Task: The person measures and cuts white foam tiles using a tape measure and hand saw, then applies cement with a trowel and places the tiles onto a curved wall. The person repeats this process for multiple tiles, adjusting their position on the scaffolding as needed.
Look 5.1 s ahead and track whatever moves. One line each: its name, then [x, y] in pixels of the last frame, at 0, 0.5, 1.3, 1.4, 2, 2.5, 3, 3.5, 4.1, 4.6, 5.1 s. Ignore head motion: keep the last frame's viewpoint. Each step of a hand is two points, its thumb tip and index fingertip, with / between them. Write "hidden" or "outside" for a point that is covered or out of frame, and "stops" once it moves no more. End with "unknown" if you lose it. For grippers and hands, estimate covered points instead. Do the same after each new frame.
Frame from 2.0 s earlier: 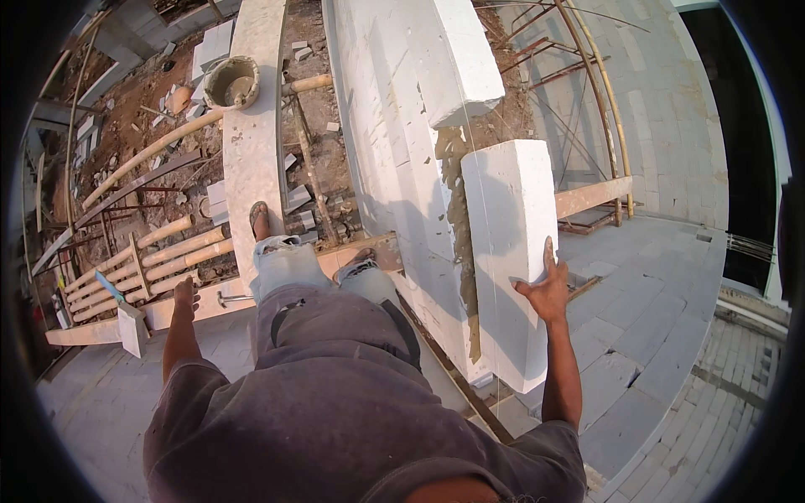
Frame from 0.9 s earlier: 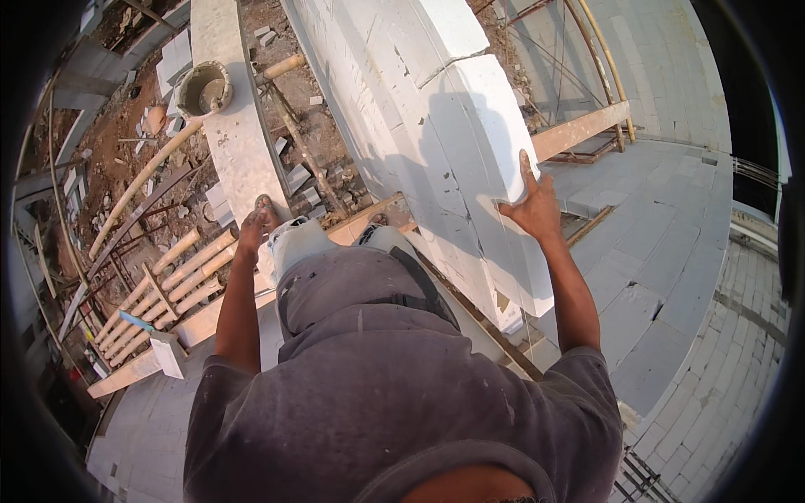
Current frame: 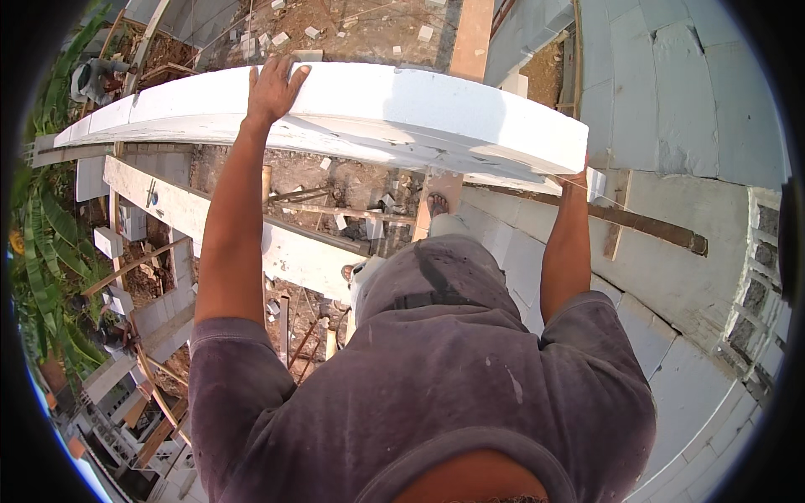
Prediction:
left hand: [307, 70]/[290, 56] [306, 68]/[287, 60] [304, 66]/[286, 67] [304, 65]/[286, 67] [304, 70]/[284, 65] [304, 69]/[286, 63] [301, 68]/[285, 63] [284, 75]/[268, 66] [289, 71]/[272, 65] [290, 67]/[268, 63] [285, 67]/[265, 69]
right hand: [585, 134]/[565, 123] [577, 139]/[561, 130] [579, 135]/[556, 126] [579, 136]/[556, 127] [620, 154]/[596, 141] [609, 157]/[587, 141] [589, 140]/[557, 123] [585, 143]/[558, 130] [594, 145]/[570, 129] [583, 151]/[555, 135] [582, 154]/[560, 136]

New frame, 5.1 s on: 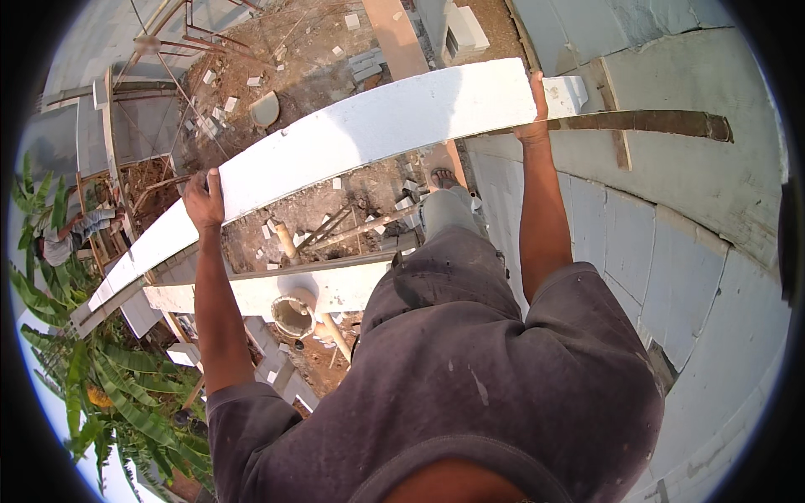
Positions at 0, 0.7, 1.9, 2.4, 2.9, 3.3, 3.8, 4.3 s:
large white foam block: [365, 128] [352, 132] [366, 128] [365, 123] [341, 134] [328, 145] [355, 130] [385, 124]
right hand: [538, 73]/[505, 65] [542, 74]/[511, 67] [546, 111]/[533, 112] [498, 20]/[489, 65] [334, 69]/[370, 111] [211, 171]/[270, 180] [213, 179]/[259, 180] [277, 136]/[316, 152]

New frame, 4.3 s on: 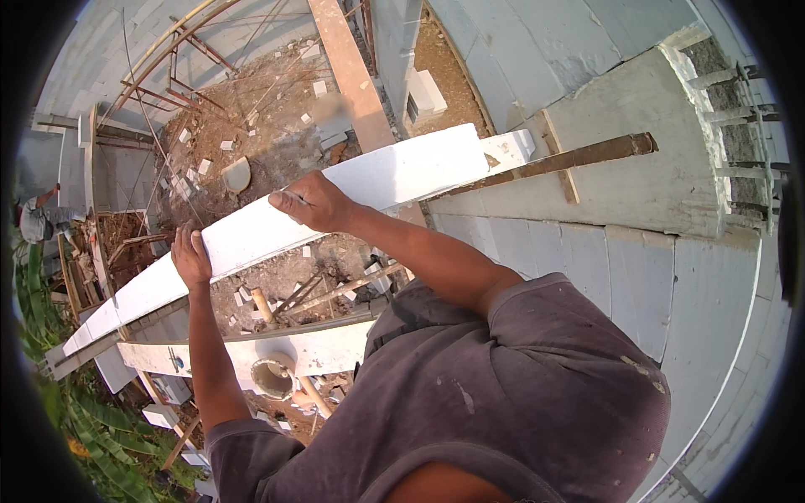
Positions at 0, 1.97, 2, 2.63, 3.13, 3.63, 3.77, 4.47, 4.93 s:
large white foam block: [356, 189] hidden hidden [327, 194] stops
left hand: [196, 232]/[190, 221] [374, 414]/[375, 410] [372, 409]/[373, 406] [297, 455]/[300, 449] [338, 417]/[343, 413] [239, 419]/[244, 416] [201, 426]/[204, 421] [262, 435]/[267, 433] [190, 396]/[201, 398]
right hand: [274, 195]/[304, 211] [289, 346]/[291, 334] [286, 346]/[289, 334] [237, 336]/[241, 326] [267, 349]/[271, 341] [195, 370]/[199, 361] [182, 372]/[185, 364] [168, 377]/[169, 370] [175, 366]/[174, 361]

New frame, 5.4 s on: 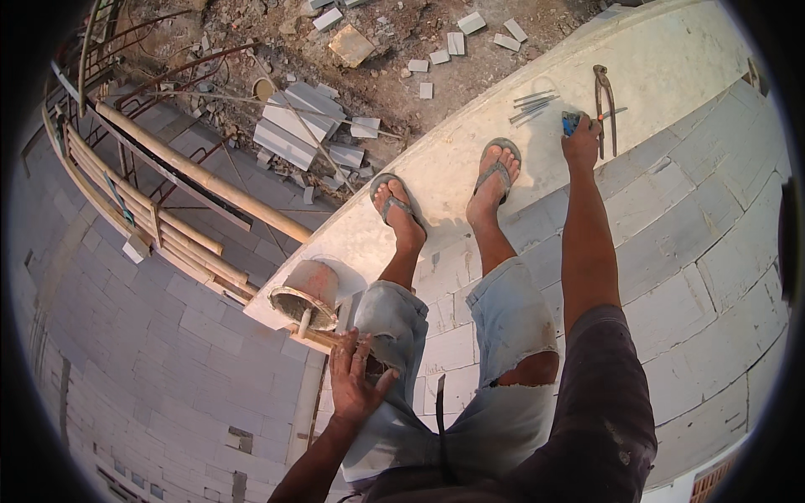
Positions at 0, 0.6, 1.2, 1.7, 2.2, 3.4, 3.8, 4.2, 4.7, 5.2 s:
blue tape measure with yellow blade: [571, 123] [387, 393] [302, 484] [239, 438] [210, 348] [280, 431] [293, 427] [321, 466] [352, 479] [363, 471]
left hand: [395, 375]/[369, 337] [391, 365]/[387, 332] [295, 454]/[299, 440] [314, 436]/[322, 414] [383, 419]/[390, 407] [282, 421]/[284, 414] [292, 413]/[295, 407] [325, 451]/[329, 448] [361, 469]/[364, 467] [363, 467]/[367, 465]
right hand: [562, 137]/[583, 118] [405, 407]/[406, 364] outside/[291, 456] [284, 454]/[279, 414] [216, 350]/[215, 337] [277, 433]/[275, 426] [282, 428]/[283, 423] [311, 449]/[312, 446] [333, 453]/[335, 451] [316, 449]/[317, 445]

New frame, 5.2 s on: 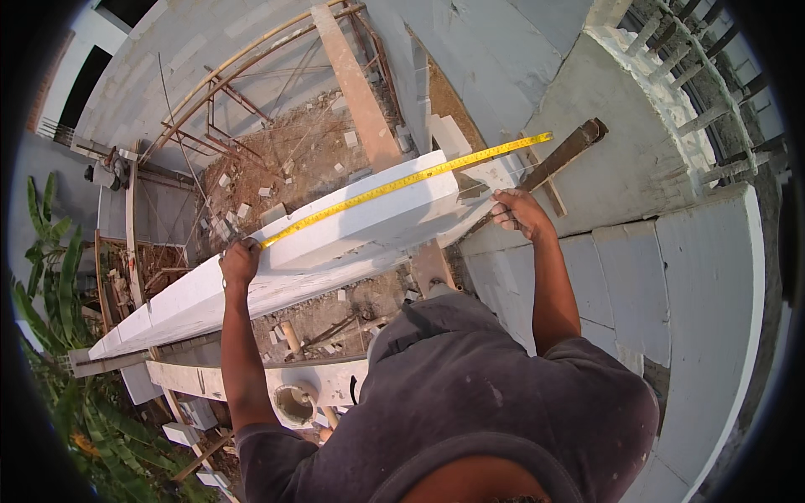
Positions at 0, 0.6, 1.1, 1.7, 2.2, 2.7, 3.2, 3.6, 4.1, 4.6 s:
blue tape measure with yellow blade: [247, 250] [244, 251] [248, 248] [300, 341] [411, 440] [481, 428] [468, 395] [483, 367] [531, 405] [550, 462]
left hand: [256, 246]/[254, 245] [255, 247]/[253, 246] [255, 246]/[253, 245] [309, 339]/[303, 327] [410, 438]/[414, 434] [473, 430]/[477, 426] [469, 407]/[465, 402] [486, 377]/[483, 371] [531, 412]/[526, 409] [550, 467]/[546, 465]
right hand: [497, 191]/[493, 197] [513, 171]/[508, 176] [516, 143]/[510, 146] [446, 154]/[436, 147] [330, 399]/[330, 387] [326, 391]/[326, 384] [330, 444]/[330, 441] [386, 482]/[386, 479] [425, 466]/[422, 462] outside/[489, 502]

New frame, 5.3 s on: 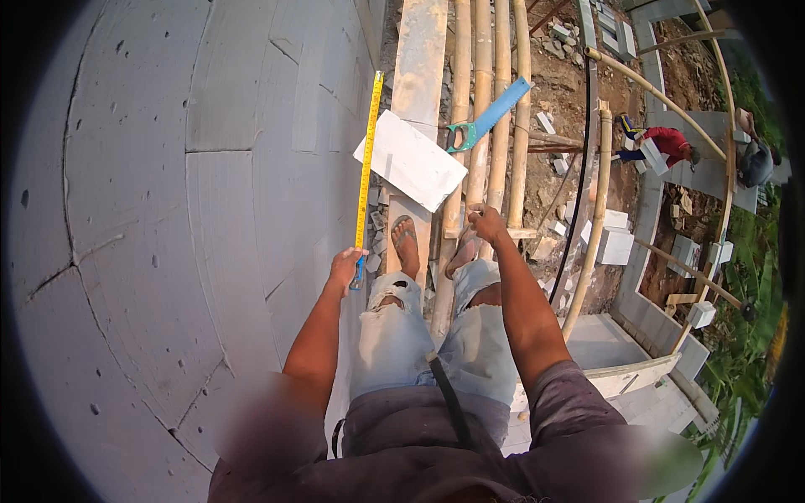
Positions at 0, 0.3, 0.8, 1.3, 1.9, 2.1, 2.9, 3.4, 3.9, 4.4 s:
blue tape measure with yellow blade: [357, 269] [365, 202] [387, 147] [413, 132] [381, 197] [367, 234] [344, 213] [340, 160] [344, 149] [347, 147]
small white foam block: [410, 160] [407, 156] [410, 158] [414, 161] [428, 165] [427, 168] [425, 154] stops
left hand: [357, 249]/[366, 253] [367, 183]/[375, 188] [387, 131]/[391, 138] [426, 129]/[423, 128] [388, 193]/[384, 196] [374, 228]/[372, 231] [353, 213]/[349, 218] [350, 158]/[343, 161] [357, 146]/[347, 153] [359, 143]/[349, 150]
right hand: [466, 212]/[469, 206] [449, 171]/[460, 164] [429, 187]/[441, 182] [399, 202]/[411, 202] [482, 178]/[482, 187] [477, 169]/[476, 180] [474, 148]/[476, 147] [453, 115]/[450, 118] [441, 117]/[439, 119] [446, 116]/[444, 118]

